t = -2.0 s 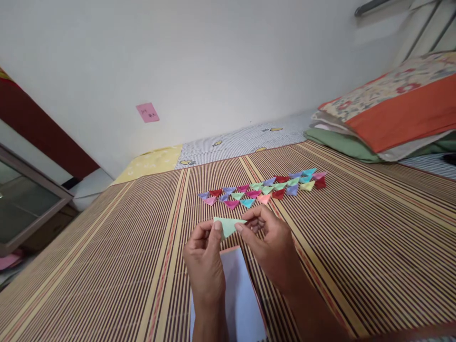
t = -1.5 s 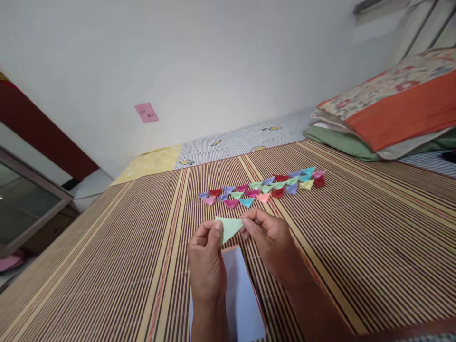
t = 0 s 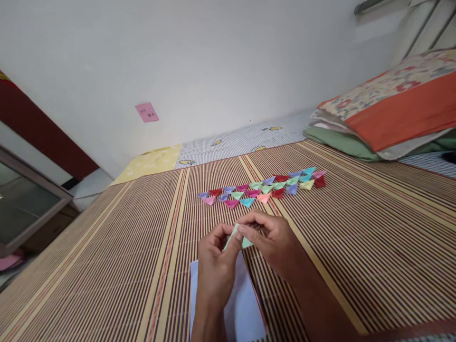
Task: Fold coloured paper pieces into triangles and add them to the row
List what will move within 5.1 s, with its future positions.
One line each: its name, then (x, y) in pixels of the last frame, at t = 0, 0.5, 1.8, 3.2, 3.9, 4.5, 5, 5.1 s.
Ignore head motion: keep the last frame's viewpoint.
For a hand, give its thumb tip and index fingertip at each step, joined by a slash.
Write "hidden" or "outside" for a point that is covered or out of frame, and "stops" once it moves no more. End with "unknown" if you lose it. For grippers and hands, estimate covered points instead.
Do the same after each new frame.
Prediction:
light green folded paper: (240, 237) (245, 231) (243, 238) (242, 235) (241, 230) (240, 227) (237, 230) (234, 231)
left hand: (245, 230)/(244, 238) (256, 236)/(251, 247) (255, 239)/(251, 246) (235, 227)/(235, 240) (233, 225)/(235, 236) (237, 223)/(238, 227) (240, 225)/(238, 220) (240, 225)/(237, 217)
right hand: (241, 226)/(238, 230) (252, 215)/(252, 225) (243, 224)/(243, 233) (243, 229)/(251, 242) (250, 218)/(248, 227) (248, 228)/(247, 236) (241, 226)/(231, 221) (242, 225)/(232, 222)

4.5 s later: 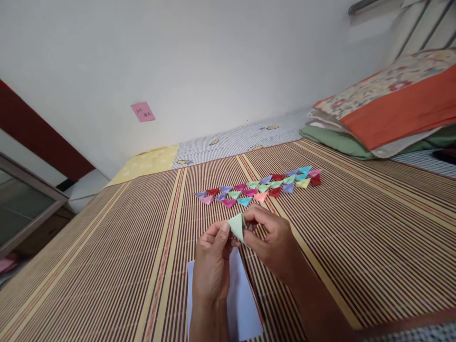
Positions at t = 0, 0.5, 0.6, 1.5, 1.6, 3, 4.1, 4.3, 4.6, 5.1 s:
light green folded paper: (237, 226) (234, 229) (231, 230) (231, 235) (233, 237) (228, 230) (225, 225) (224, 224) (222, 229) (227, 226)
left hand: (234, 223)/(235, 227) (237, 224)/(234, 220) (236, 225)/(233, 216) (225, 221)/(230, 213) (227, 222)/(231, 219) (217, 217)/(222, 213) (221, 217)/(226, 215) (219, 216)/(225, 213) (220, 218)/(221, 216) (222, 219)/(218, 213)
right hand: (245, 228)/(244, 235) (238, 225)/(227, 221) (239, 225)/(228, 222) (232, 225)/(225, 228) (232, 225)/(226, 228) (242, 217)/(248, 230) (234, 222)/(236, 230) (231, 222)/(234, 229) (229, 228)/(234, 235) (233, 220)/(235, 223)

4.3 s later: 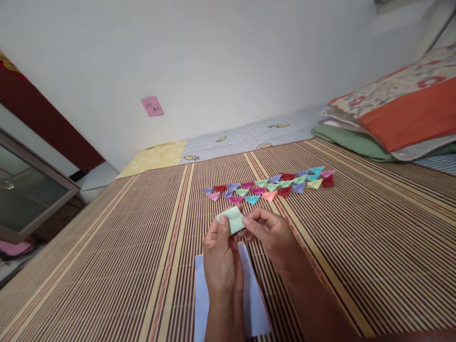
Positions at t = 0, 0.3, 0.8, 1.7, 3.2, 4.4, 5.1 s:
light green folded paper: (234, 220) (232, 224) (237, 222) (246, 226) (252, 245) (259, 235) (239, 218)
left hand: (230, 212)/(235, 209) (230, 213)/(231, 212) (232, 215)/(227, 209) (245, 221)/(246, 227) (252, 228)/(248, 236) (268, 234)/(265, 235) (244, 219)/(241, 219)
right hand: (241, 218)/(244, 226) (238, 224)/(244, 231) (243, 217)/(245, 219) (254, 214)/(247, 217) (246, 221)/(246, 231) (254, 212)/(255, 221) (251, 224)/(253, 232)

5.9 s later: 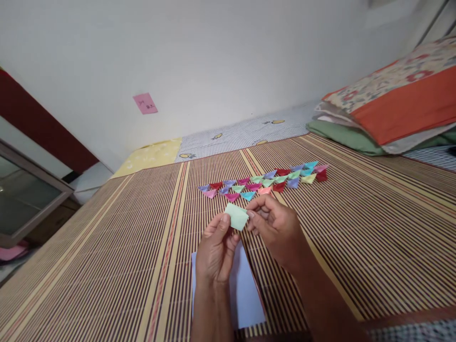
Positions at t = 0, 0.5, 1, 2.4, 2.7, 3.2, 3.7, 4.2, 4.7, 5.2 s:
light green folded paper: (237, 217) (234, 212) (240, 217) (246, 214) (246, 216) (251, 226) (236, 221) (236, 219) (240, 212) (234, 214)
left hand: (233, 215)/(230, 215) (231, 212)/(229, 213) (230, 212)/(233, 216) (245, 217)/(243, 213) (244, 217)/(244, 213) (247, 217)/(249, 220) (226, 213)/(228, 217) (233, 215)/(232, 223) (229, 214)/(222, 215) (226, 216)/(223, 220)
right hand: (249, 211)/(248, 213) (245, 211)/(247, 221) (248, 212)/(253, 216) (255, 210)/(254, 216) (251, 213)/(256, 213) (252, 208)/(251, 216) (248, 215)/(249, 226) (243, 215)/(244, 223) (248, 207)/(250, 218) (243, 210)/(245, 222)

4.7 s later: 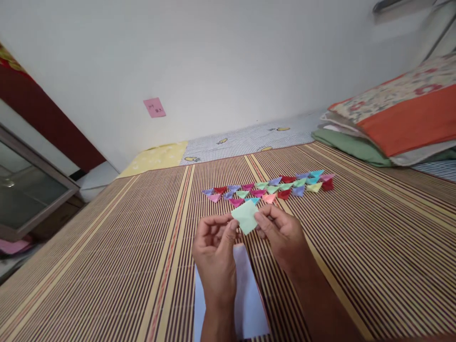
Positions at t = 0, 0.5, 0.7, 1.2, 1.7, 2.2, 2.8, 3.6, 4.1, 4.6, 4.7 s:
light green folded paper: (246, 217) (240, 219) (236, 222) (247, 232) (247, 237) (247, 241) (238, 231) (237, 234) (251, 239) (237, 238) (237, 240)
left hand: (235, 218)/(228, 219) (232, 220)/(229, 224) (228, 219)/(224, 223) (241, 223)/(239, 227) (241, 223)/(238, 228) (243, 224)/(240, 228) (231, 220)/(228, 225) (231, 220)/(228, 228) (246, 225)/(246, 228) (238, 223)/(235, 231) (238, 224)/(234, 233)
right hand: (255, 212)/(256, 223) (249, 216)/(251, 227) (246, 222)/(250, 236) (248, 221)/(241, 220) (247, 223)/(243, 225) (246, 226)/(244, 227) (241, 235)/(249, 246) (241, 236)/(257, 247) (245, 231)/(253, 238) (254, 238)/(237, 237) (250, 244)/(235, 244)

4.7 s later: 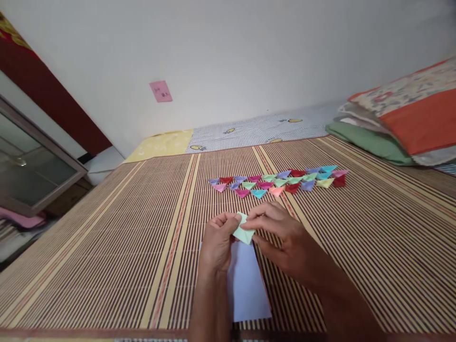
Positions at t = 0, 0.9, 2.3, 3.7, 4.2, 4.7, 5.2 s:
light green folded paper: (244, 229) (237, 238) (237, 244) (240, 244) (243, 246) (237, 237) (240, 238)
left hand: (246, 214)/(241, 222) (241, 223)/(236, 227) (232, 223)/(233, 239) (241, 227)/(242, 234) (244, 228)/(242, 236) (232, 218)/(233, 228) (239, 222)/(239, 229)
right hand: (257, 234)/(242, 233) (239, 230)/(239, 242) (240, 235)/(244, 241) (242, 232)/(246, 234) (243, 232)/(247, 235) (247, 223)/(251, 232) (241, 229)/(245, 233)

